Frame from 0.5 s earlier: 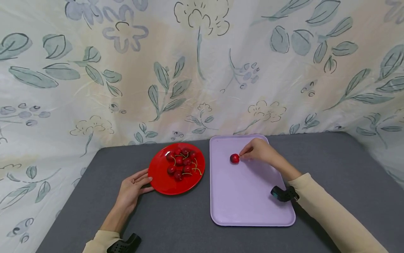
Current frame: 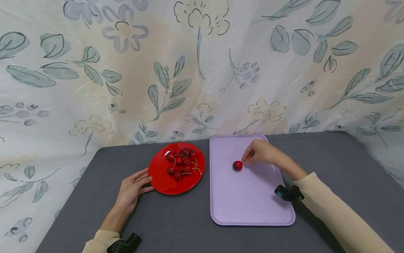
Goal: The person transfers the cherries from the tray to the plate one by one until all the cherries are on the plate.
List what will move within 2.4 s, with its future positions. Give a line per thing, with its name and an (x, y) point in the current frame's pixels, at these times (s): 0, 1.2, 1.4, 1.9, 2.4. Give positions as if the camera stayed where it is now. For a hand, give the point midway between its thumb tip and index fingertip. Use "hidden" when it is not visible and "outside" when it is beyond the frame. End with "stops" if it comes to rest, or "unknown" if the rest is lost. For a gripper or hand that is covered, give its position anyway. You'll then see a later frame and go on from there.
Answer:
red cherry with stem: (237, 166) (199, 158) (195, 160) (192, 161) (193, 163)
right hand: (247, 164) (208, 162) (202, 164) (197, 165) (198, 168)

